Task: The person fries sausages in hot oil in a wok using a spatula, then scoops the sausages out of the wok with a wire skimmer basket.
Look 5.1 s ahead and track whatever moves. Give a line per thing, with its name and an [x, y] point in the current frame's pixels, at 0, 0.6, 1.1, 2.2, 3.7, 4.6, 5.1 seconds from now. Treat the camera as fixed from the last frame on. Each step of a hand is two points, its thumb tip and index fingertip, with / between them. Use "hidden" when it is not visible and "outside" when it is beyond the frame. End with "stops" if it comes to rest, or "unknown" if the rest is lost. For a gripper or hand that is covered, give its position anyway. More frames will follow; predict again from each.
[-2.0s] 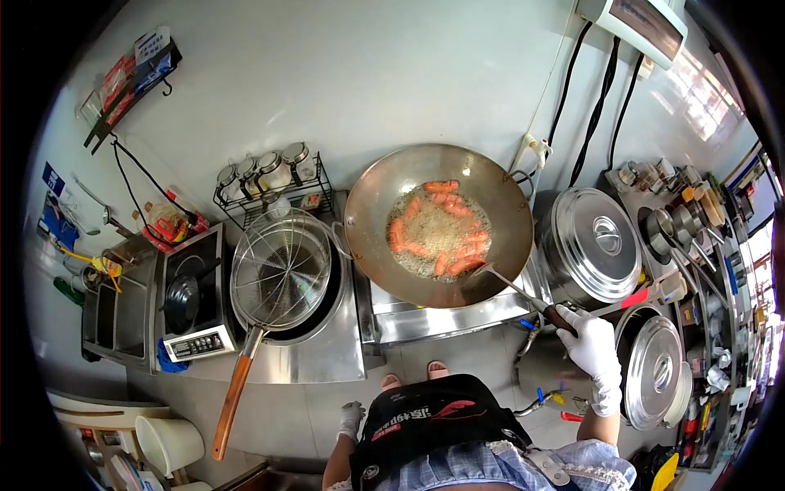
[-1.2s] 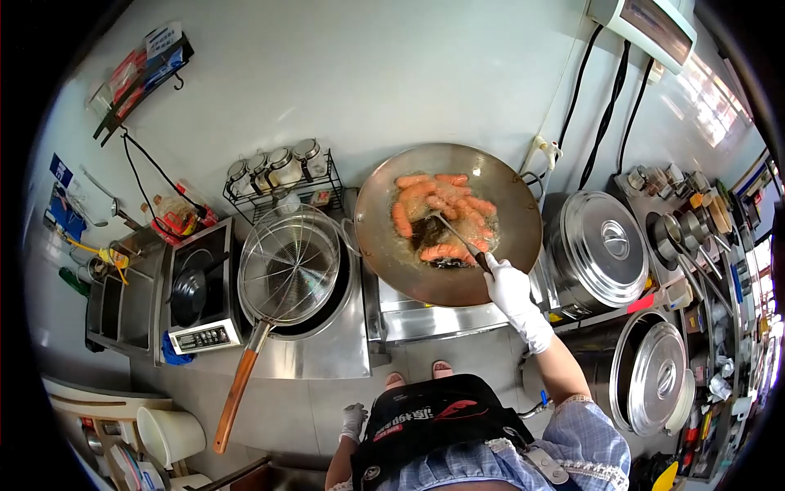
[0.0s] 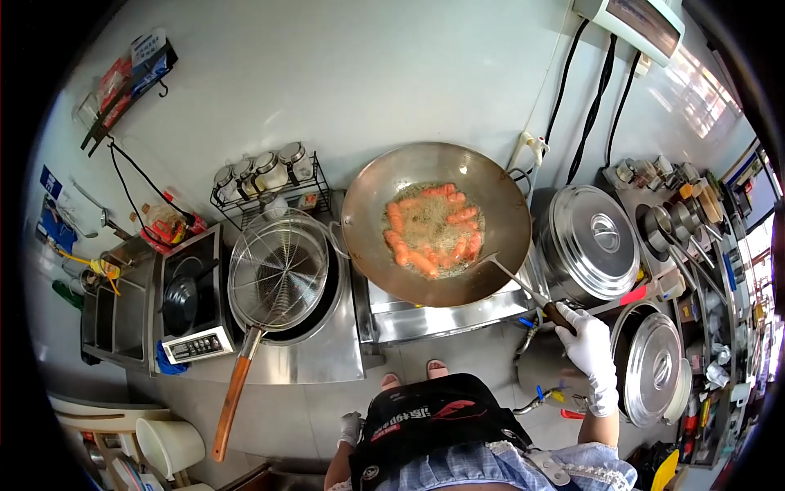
metal spatula with wooden handle: [515, 279] [501, 285] [485, 284] [481, 260] [435, 243] [490, 246] [522, 260]
right hand: [560, 329]/[562, 303] [545, 333]/[547, 308] [525, 331]/[526, 307] [518, 309]/[517, 285] [466, 289]/[466, 267] [525, 292]/[525, 269] [562, 315]/[566, 289]

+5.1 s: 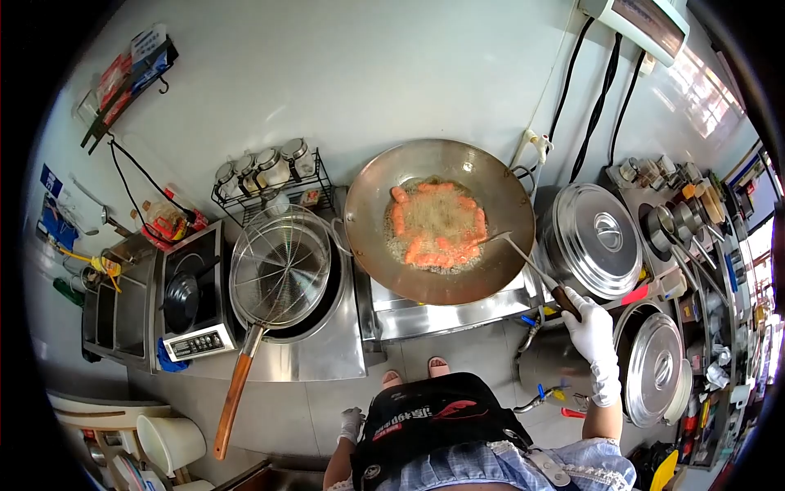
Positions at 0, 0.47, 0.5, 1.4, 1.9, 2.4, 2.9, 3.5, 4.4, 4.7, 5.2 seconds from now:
metal spatula with wooden handle: [526, 259] [519, 278] [519, 278] [512, 282] [476, 276] [445, 215] [485, 250] [439, 230] [528, 265] [521, 272] [512, 273]
batch of small sausages: [438, 225] [439, 225] [439, 225] [439, 225] [440, 224] [432, 208] [445, 234] [436, 217] [441, 227] stops
right hand: [566, 315]/[570, 289] [566, 327]/[568, 301] [566, 327]/[567, 301] [556, 331]/[558, 305] [514, 321]/[516, 296] [480, 256]/[480, 237] [525, 296]/[522, 271] [476, 271]/[480, 253] [570, 317]/[575, 292] [565, 323]/[569, 298] [558, 322]/[560, 297]

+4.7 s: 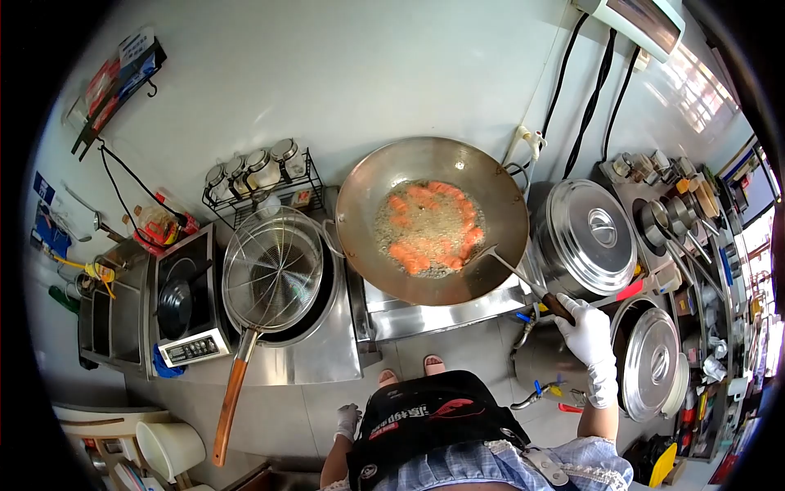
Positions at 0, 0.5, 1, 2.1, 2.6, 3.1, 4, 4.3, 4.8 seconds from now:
metal spatula with wooden handle: [515, 271] [507, 273] [459, 260] [493, 240] [514, 259] [510, 272] [504, 275] [503, 274] [467, 271]
right hand: [561, 322]/[565, 297] [554, 321]/[555, 296] [495, 307]/[499, 283] [536, 292]/[538, 266] [564, 311]/[566, 285] [559, 321]/[561, 294] [555, 321]/[556, 296] [553, 320]/[555, 295] [508, 313]/[510, 291]

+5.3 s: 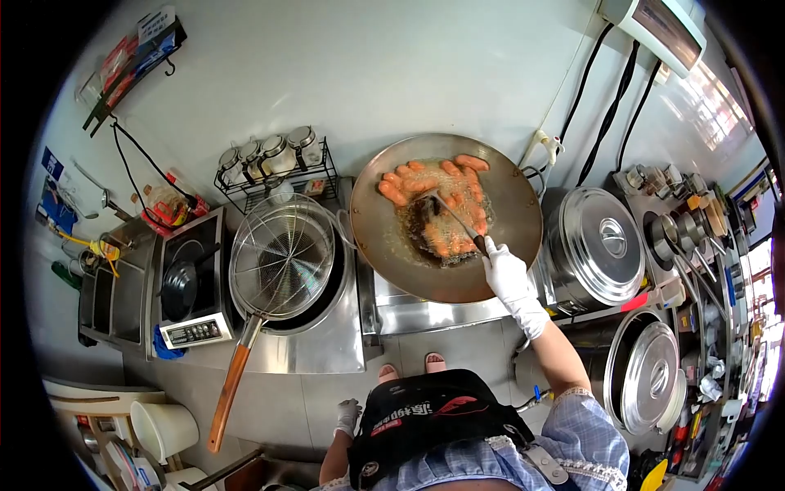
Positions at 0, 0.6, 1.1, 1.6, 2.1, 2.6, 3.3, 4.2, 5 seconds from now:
metal spatula with wooden handle: [453, 214] [491, 268] [443, 211] [476, 227] [532, 269] [485, 274] [475, 213] [533, 264] [519, 275]
batch of small sausages: [438, 201] [455, 239] [438, 208] [451, 233] [442, 220] [445, 222] [444, 203] [447, 223] [447, 223]
right hand: [486, 260]/[489, 239] [521, 312]/[523, 288] [471, 257]/[477, 239] [512, 273]/[516, 252] [576, 322]/[581, 295] [527, 319]/[529, 297] [511, 256]/[507, 240] [579, 322]/[582, 296] [561, 323]/[565, 300]

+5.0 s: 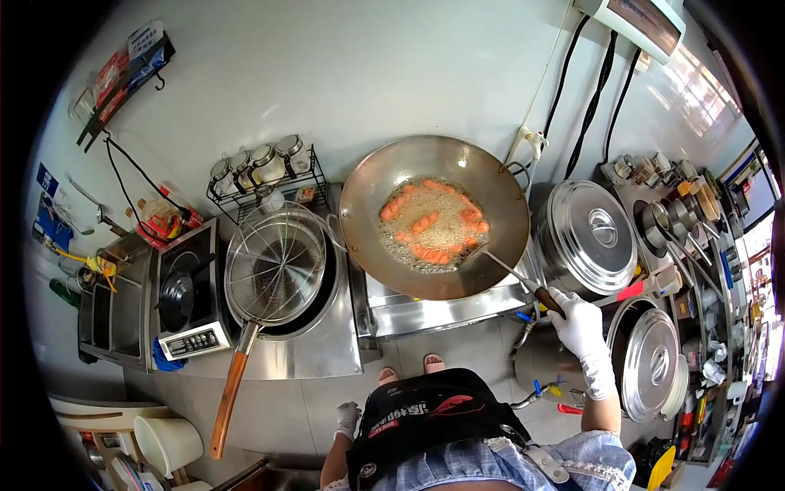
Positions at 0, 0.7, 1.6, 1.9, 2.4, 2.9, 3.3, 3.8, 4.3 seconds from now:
metal spatula with wooden handle: [507, 268] [498, 267] [457, 213] [484, 241] [434, 235] [464, 220] [474, 245] [516, 264] [505, 274]
right hand: [552, 312]/[554, 290] [545, 313]/[546, 290] [494, 255]/[496, 236] [524, 286]/[522, 266] [468, 277]/[471, 256] [500, 261]/[499, 242] [517, 293]/[520, 267] [562, 318]/[565, 292] [550, 323]/[553, 298]

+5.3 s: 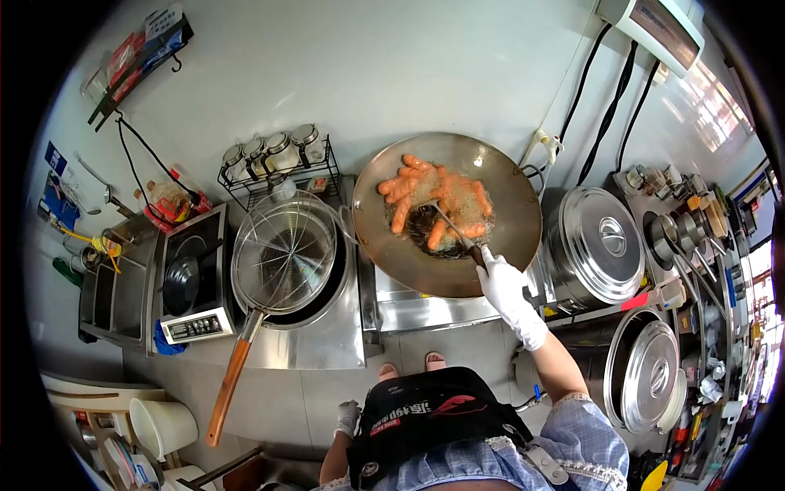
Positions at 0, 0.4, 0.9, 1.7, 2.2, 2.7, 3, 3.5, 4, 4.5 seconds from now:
metal spatula with wooden handle: [449, 222] [477, 216] [474, 256] [484, 223] [523, 255] [502, 271] [470, 253] [461, 208] [499, 249] [450, 233]
batch of small sausages: [433, 201] [446, 212] [450, 233] [452, 221] [444, 220] [445, 216] [439, 211] [437, 195] [451, 224] [435, 213]
right hand: [480, 269]/[486, 248] [515, 261]/[510, 241] [510, 309]/[515, 285] [523, 270]/[519, 250] [566, 314]/[572, 288] [543, 324]/[548, 298] [503, 302]/[510, 279] [498, 253]/[497, 234] [531, 297]/[533, 272] [482, 281]/[486, 259]

